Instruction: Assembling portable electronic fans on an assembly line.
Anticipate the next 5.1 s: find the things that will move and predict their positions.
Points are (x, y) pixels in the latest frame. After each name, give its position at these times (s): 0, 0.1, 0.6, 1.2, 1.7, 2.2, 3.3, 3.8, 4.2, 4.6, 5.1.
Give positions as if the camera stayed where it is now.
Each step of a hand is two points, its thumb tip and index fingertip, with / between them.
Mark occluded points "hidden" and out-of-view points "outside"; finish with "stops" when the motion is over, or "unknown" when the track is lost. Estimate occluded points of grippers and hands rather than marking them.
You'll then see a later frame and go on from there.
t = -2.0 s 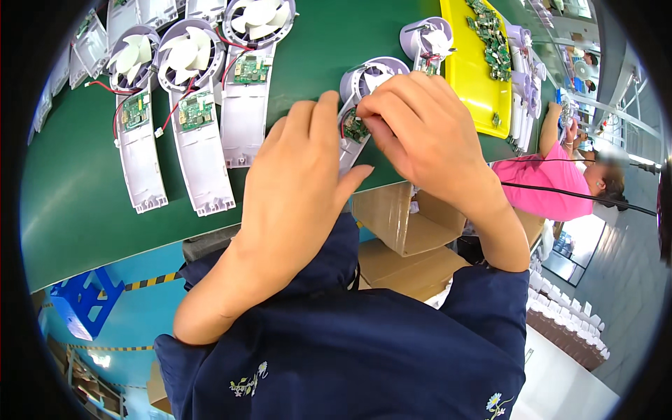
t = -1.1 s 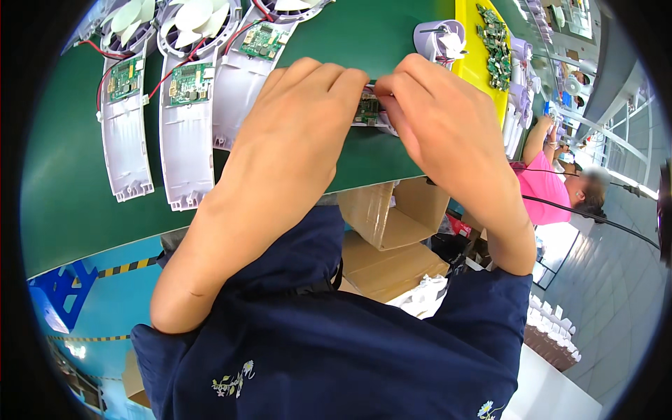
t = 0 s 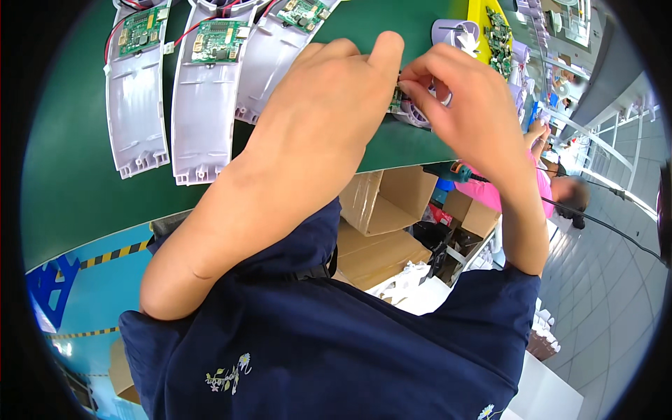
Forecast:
lavender handheld fan with exposed circuit board: (397, 102) (394, 101) (390, 92) (393, 92) (392, 93) (392, 93) (397, 92) (385, 73) (369, 70) (402, 71) (408, 63)
left hand: (353, 100)/(392, 60) (350, 100)/(388, 61) (351, 88)/(388, 39) (347, 99)/(386, 43) (351, 96)/(387, 48) (342, 94)/(372, 62) (359, 118)/(372, 82) (340, 73)/(329, 65) (336, 70)/(322, 74) (365, 71)/(354, 74) (360, 62)/(351, 71)
right hand: (411, 85)/(414, 78) (409, 81)/(414, 78) (398, 82)/(398, 71) (406, 81)/(405, 71) (412, 86)/(416, 78) (414, 86)/(417, 79) (377, 120)/(398, 96) (354, 87)/(391, 59) (345, 100)/(372, 69) (380, 101)/(395, 76) (372, 102)/(388, 72)

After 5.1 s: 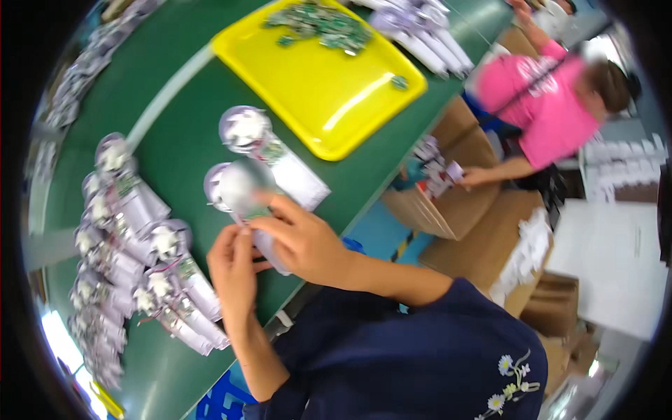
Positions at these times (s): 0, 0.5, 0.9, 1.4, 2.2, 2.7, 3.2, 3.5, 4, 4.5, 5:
lavender handheld fan with exposed circuit board: (248, 213) (246, 177) (239, 176) stops
lavender handheld fan with exposed circuit board: (186, 271) (186, 271) (186, 271) (213, 270) (256, 274) (258, 272) (264, 269) stops
left hand: (248, 225)/(260, 222) (246, 187)/(254, 184) (219, 289)/(194, 280) (264, 303)/(241, 295) (284, 276)/(242, 255) (276, 275)/(247, 260) stops
right hand: (278, 234)/(257, 218) (308, 181)/(305, 145) (208, 262)/(189, 246) (226, 244)/(223, 235) (278, 244)/(262, 246) (278, 249)/(262, 251) (279, 237)/(260, 247) (280, 239)/(259, 247) (276, 250)/(256, 256) (270, 244)/(254, 249) (272, 247)/(258, 249)

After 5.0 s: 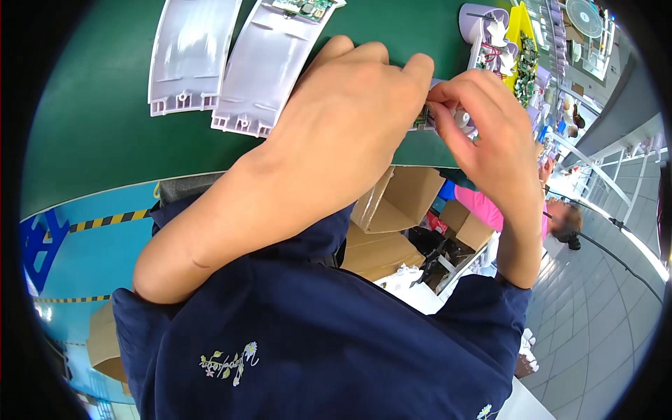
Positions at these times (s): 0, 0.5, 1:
left hand: (387, 123)/(417, 86) (384, 123)/(416, 86) (386, 120)/(417, 72)
right hand: (437, 110)/(442, 99) (444, 102)/(439, 87) (438, 104)/(435, 84)

